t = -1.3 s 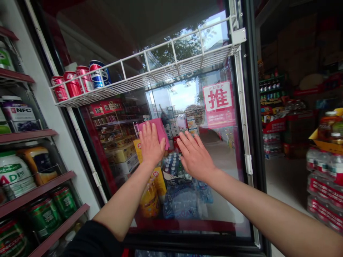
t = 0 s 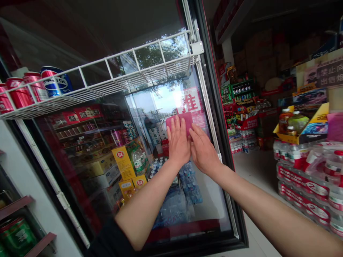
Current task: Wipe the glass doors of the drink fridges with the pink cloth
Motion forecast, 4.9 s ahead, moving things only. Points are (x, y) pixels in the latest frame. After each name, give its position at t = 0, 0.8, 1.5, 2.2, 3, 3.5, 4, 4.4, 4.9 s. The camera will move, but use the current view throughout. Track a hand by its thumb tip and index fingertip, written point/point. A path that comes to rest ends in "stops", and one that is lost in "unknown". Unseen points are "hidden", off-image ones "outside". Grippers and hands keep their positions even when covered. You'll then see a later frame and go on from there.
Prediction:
pink cloth: (180, 126) (138, 141) (161, 134) (196, 123) (158, 136) (128, 144) (100, 150) (88, 155) (82, 157)
left hand: (187, 136)/(183, 118) (135, 159)/(127, 143) (158, 154)/(153, 136) (185, 141)/(189, 124) (147, 155)/(149, 137) (115, 166)/(117, 148) (89, 174)/(88, 156) (77, 181)/(73, 164) (82, 185)/(72, 169)
right hand: (193, 143)/(188, 127) (135, 156)/(126, 144) (160, 149)/(153, 134) (190, 139)/(191, 121) (155, 151)/(150, 135) (124, 159)/(118, 143) (96, 166)/(87, 152) (83, 172)/(71, 160) (80, 176)/(66, 167)

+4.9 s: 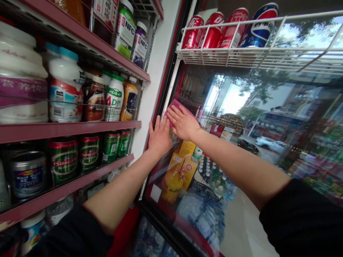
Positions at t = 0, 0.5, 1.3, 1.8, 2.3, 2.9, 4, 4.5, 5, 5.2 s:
pink cloth: (180, 114) (174, 131) (167, 156) (183, 169) (221, 180) (175, 167) (202, 184) (235, 208) (303, 239) (268, 216)
left hand: (168, 136)/(168, 119) (166, 156)/(164, 139) (158, 182)/(155, 165) (173, 192)/(168, 172) (184, 202)/(178, 180) (170, 194)/(166, 175) (198, 211)/(191, 187) (215, 224)/(205, 196) (223, 235)/(213, 203) (218, 232)/(208, 200)
right hand: (171, 129)/(166, 114) (167, 145)/(162, 131) (161, 169)/(155, 157) (181, 181)/(174, 167) (211, 194)/(208, 176) (171, 180)/(165, 166) (196, 197)/(193, 181) (229, 224)/(224, 202) (274, 242)/(290, 227) (246, 220)/(256, 203)

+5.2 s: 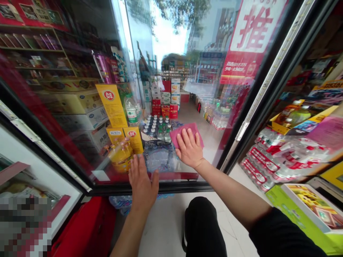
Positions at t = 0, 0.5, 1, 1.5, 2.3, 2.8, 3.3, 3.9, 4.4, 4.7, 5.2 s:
pink cloth: (186, 138) (145, 144) (192, 145) (226, 116) (160, 113) (216, 105) (202, 66) (148, 102) (199, 82) (173, 65) (124, 105)
left hand: (156, 169)/(141, 155) (150, 173)/(135, 159) (165, 172)/(153, 156) (167, 173)/(158, 156) (150, 174)/(136, 159) (155, 175)/(142, 159) (146, 177)/(132, 164) (138, 155)/(118, 139) (133, 127)/(108, 101) (132, 132)/(106, 108) (122, 140)/(101, 120)
right hand: (176, 149)/(176, 134) (143, 156)/(132, 145) (186, 156)/(184, 143) (211, 123)/(224, 106) (153, 128)/(142, 109) (205, 118)/(208, 101) (183, 80)/(200, 52) (147, 122)/(131, 102) (187, 101)/(190, 73) (157, 87)/(160, 54) (121, 126)/(104, 104)

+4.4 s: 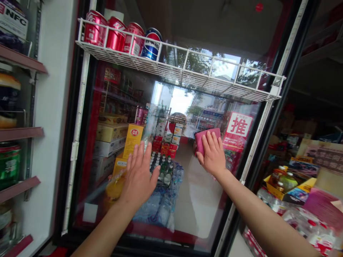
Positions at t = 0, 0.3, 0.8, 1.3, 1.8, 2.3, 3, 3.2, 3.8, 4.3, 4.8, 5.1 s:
pink cloth: (207, 141) (192, 128) (150, 145) (176, 145) (142, 135) (146, 168) (139, 121) (127, 126) (138, 156) (129, 127) (110, 149) (130, 151)
left hand: (157, 165)/(149, 144) (153, 169)/(146, 148) (141, 173)/(134, 154) (138, 174)/(130, 154) (128, 176)/(120, 157) (121, 178)/(113, 159) (121, 161)/(113, 141) (117, 164)/(109, 146) (117, 172)/(109, 153) (114, 168)/(105, 148) (104, 177)/(95, 162) (108, 174)/(99, 156)
right hand: (197, 151)/(202, 135) (178, 138)/(186, 121) (142, 160)/(139, 142) (168, 159)/(168, 141) (131, 150)/(130, 129) (141, 183)/(132, 168) (129, 135)/(128, 115) (117, 143)/(114, 122) (134, 171)/(125, 154) (121, 143)/(117, 124) (104, 166)/(93, 150) (125, 168)/(114, 151)

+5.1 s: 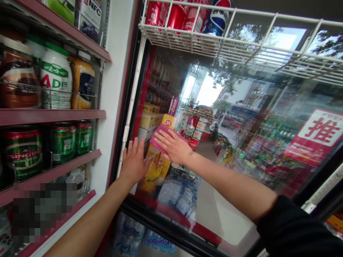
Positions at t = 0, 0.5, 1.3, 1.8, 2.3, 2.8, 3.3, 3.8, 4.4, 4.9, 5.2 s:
pink cloth: (167, 139) (158, 99) (165, 162) (199, 146) (166, 153) (205, 159) (207, 155) (224, 140) (201, 147) (239, 159) (216, 167)
left hand: (148, 157)/(141, 140) (144, 152)/(136, 132) (148, 187)/(140, 170) (173, 188)/(164, 167) (163, 191)/(155, 171) (213, 184)/(205, 161) (210, 168)/(216, 154) (230, 155)/(233, 135) (203, 160)/(208, 146) (237, 176)/(253, 165) (214, 178)/(227, 174)
right hand: (162, 154)/(154, 138) (150, 115)/(146, 95) (161, 176)/(154, 161) (189, 160)/(188, 141) (160, 166)/(153, 152) (205, 177)/(201, 162) (228, 215)/(226, 202) (218, 219)/(212, 209) (222, 222)/(221, 209) (255, 204)/(269, 191) (246, 211)/(255, 197)

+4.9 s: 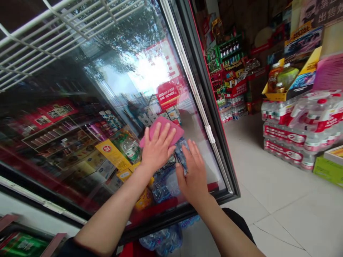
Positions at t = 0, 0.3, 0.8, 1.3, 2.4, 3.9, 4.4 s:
pink cloth: (162, 134) (158, 153) (140, 117) (180, 138) (173, 97) (195, 140) (198, 143)
left hand: (173, 146)/(173, 129) (164, 161)/(169, 150) (154, 127)/(146, 107) (186, 150)/(190, 134) (191, 109)/(181, 85) (202, 151)/(204, 135) (195, 157)/(198, 144)
right hand: (180, 164)/(181, 146) (182, 172)/(181, 157) (183, 172)/(181, 158) (188, 177)/(185, 165) (191, 180)/(187, 171) (208, 172)/(201, 171) (198, 158)/(200, 143)

